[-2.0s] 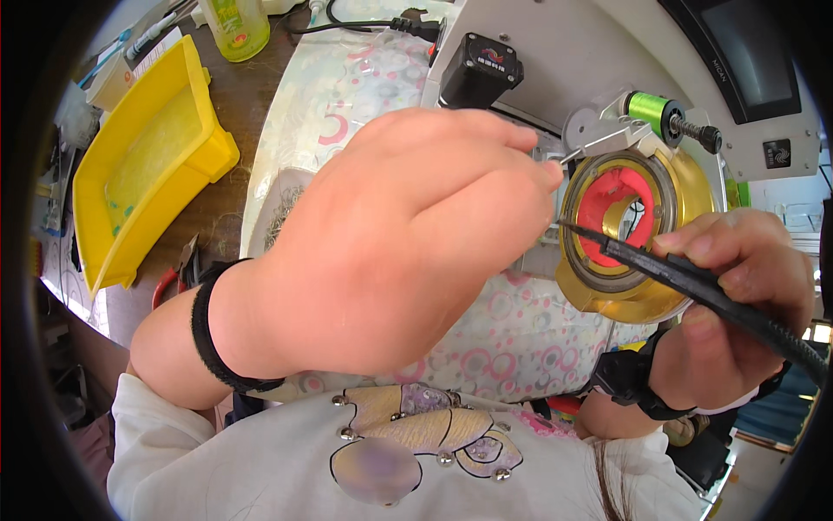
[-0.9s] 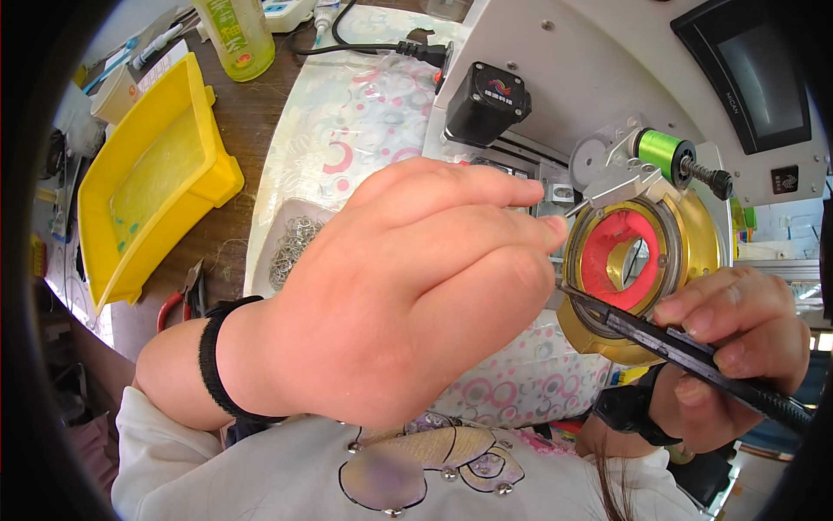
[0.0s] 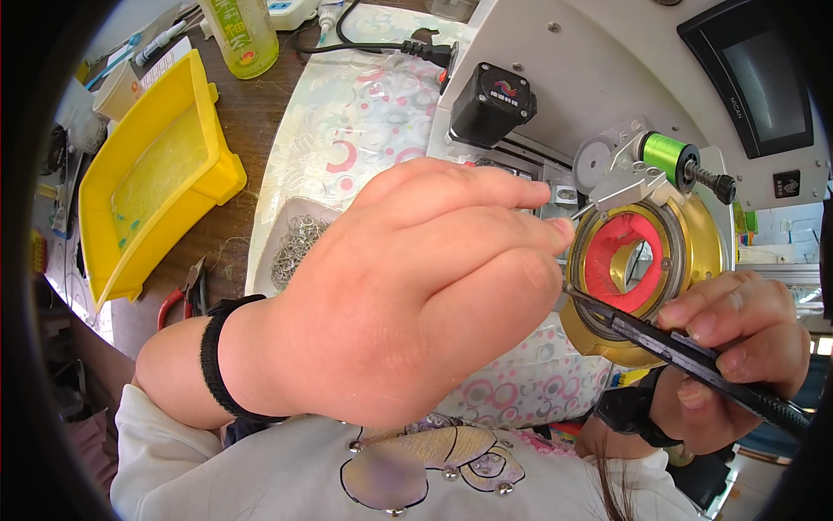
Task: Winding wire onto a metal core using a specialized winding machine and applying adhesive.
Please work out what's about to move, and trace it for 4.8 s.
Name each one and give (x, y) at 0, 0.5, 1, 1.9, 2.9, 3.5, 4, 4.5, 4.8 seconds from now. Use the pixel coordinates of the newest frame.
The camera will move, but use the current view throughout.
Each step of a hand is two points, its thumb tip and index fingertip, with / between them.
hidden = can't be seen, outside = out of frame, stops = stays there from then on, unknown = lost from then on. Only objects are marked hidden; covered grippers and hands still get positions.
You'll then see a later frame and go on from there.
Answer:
right hand: (655, 393)/(716, 371) (653, 395)/(717, 367) (664, 407)/(715, 388) (669, 406)/(712, 374) (669, 414)/(706, 379) (671, 416)/(705, 380) (677, 419)/(709, 381) (689, 423)/(729, 368) (674, 423)/(711, 380)

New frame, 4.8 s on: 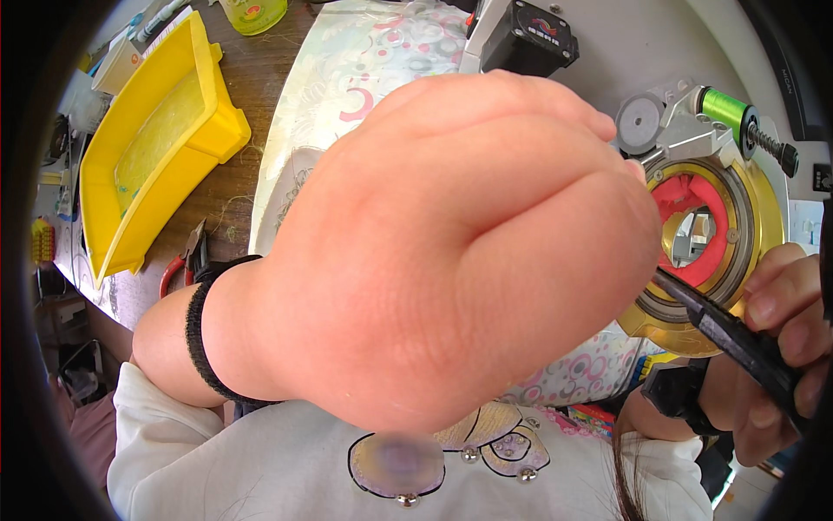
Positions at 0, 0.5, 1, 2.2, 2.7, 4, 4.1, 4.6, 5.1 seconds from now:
black thread snips: (733, 337) (732, 341) (730, 341) (734, 341) (717, 471) (600, 358) stops
small metal core wound with green thread: hidden hidden hidden hidden hidden (669, 274) (671, 276) (685, 289) (698, 306)
left hand: (535, 229)/(562, 224) (533, 228)/(559, 224) (533, 229)/(559, 218) (525, 234)/(557, 225) (547, 232)/(574, 227) (622, 248)/(633, 231) (628, 256)/(635, 234) (642, 273)/(645, 247) (597, 284)/(654, 278)
right hand: (718, 424)/(762, 378) (713, 420)/(753, 383) (713, 420)/(746, 391) (730, 406)/(747, 390) (671, 446)/(696, 432) (674, 272)/(769, 283) (675, 271)/(770, 285) (685, 278)/(784, 268) (692, 297)/(796, 236)

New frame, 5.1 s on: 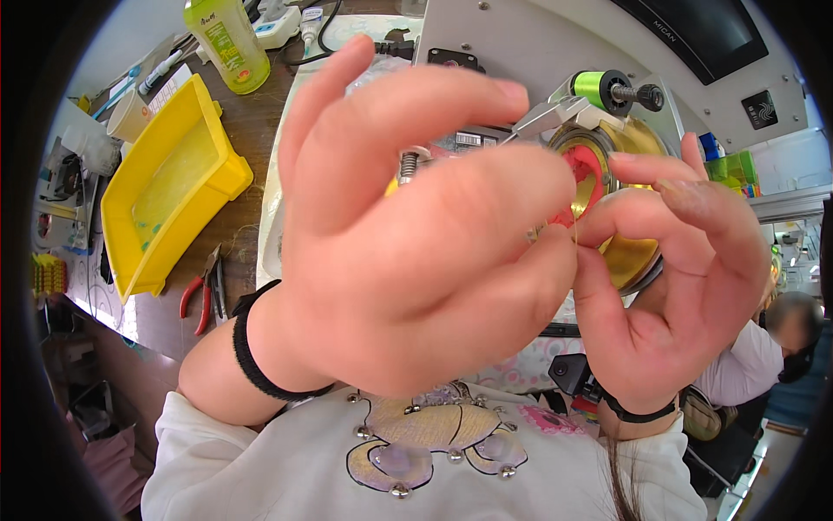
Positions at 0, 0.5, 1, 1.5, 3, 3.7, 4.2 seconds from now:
small metal core wound with green thread: (574, 237) (563, 243) (572, 259) (565, 243) (572, 198) (648, 285) (686, 344)
left hand: (484, 237)/(519, 221) (505, 253)/(529, 228) (511, 253)/(523, 223) (506, 249)/(523, 236) (516, 199)/(532, 189) (524, 180)/(538, 170) (608, 366)/(631, 330)
right hand: (596, 243)/(632, 146) (590, 251)/(617, 174) (595, 265)/(622, 165) (599, 255)/(612, 154) (648, 217)/(684, 181) (593, 195)/(627, 150) (667, 337)/(754, 347)

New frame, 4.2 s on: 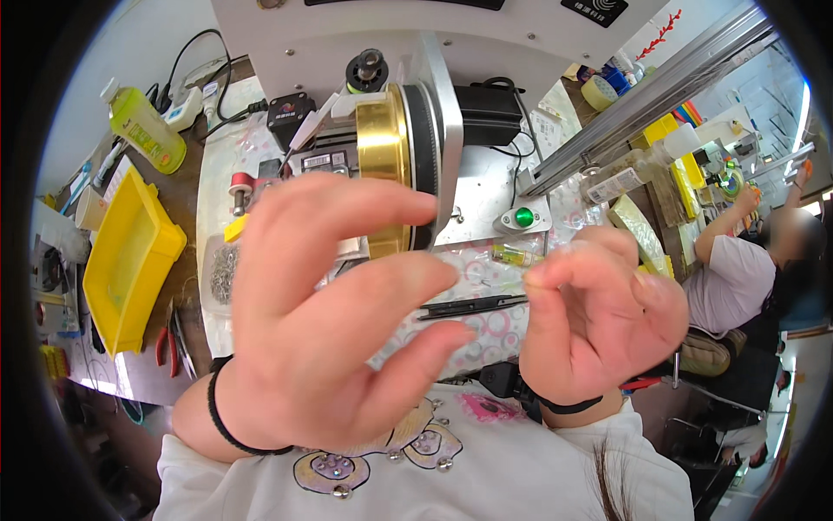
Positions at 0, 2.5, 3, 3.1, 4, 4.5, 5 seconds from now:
small metal core wound with green thread: (525, 275) hidden hidden hidden (478, 347) (497, 331) (490, 348)
left hand: (420, 317)/(416, 273) (493, 312)/(445, 295) (483, 333)/(453, 321) (469, 347)/(442, 345) (427, 358)/(435, 353) (428, 338)/(465, 324) (437, 357)/(462, 340)

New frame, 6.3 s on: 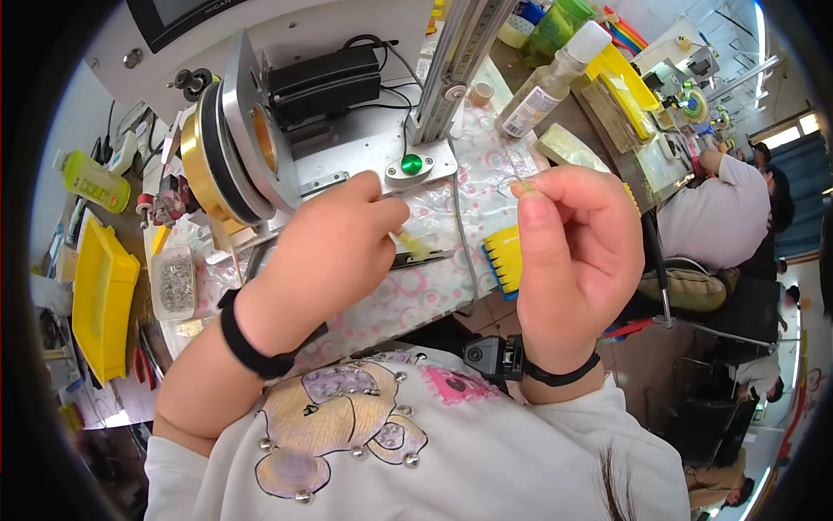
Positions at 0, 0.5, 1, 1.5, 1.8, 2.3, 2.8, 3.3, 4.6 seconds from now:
yellow-green lighter: (411, 242) (321, 255) (311, 297) (328, 284) (328, 283) (294, 277) (289, 286) (289, 279) (175, 272)
small metal core wound with green thread: (523, 186) (428, 206) (394, 230) (368, 252) (365, 255) (360, 261) (353, 267) (345, 269) hidden
left hand: (379, 237)/(385, 224) (305, 308)/(338, 247) (344, 317)/(319, 288) (341, 308)/(337, 292) (340, 306)/(333, 290) (316, 273)/(315, 241) (311, 297)/(309, 272) (313, 301)/(313, 267) (214, 281)/(208, 276)
right hand: (513, 208)/(525, 186) (427, 226)/(428, 204) (397, 253)/(383, 226) (379, 272)/(354, 252) (380, 268)/(355, 252) (368, 280)/(352, 263) (369, 283)/(351, 263) (362, 274)/(352, 267) (445, 130)/(471, 92)

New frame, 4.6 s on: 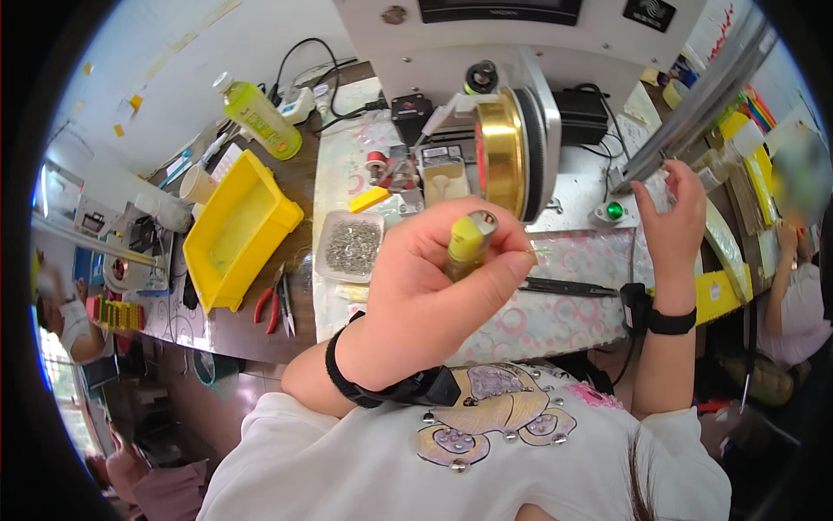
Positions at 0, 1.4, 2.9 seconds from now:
yellow-green lighter: (469, 242) (607, 397) (691, 416)
left hand: (520, 264)/(520, 259) (607, 356)/(632, 365) (661, 410)/(674, 406)
right hand: (639, 187)/(665, 162) (677, 395)/(695, 357) (694, 419)/(710, 397)

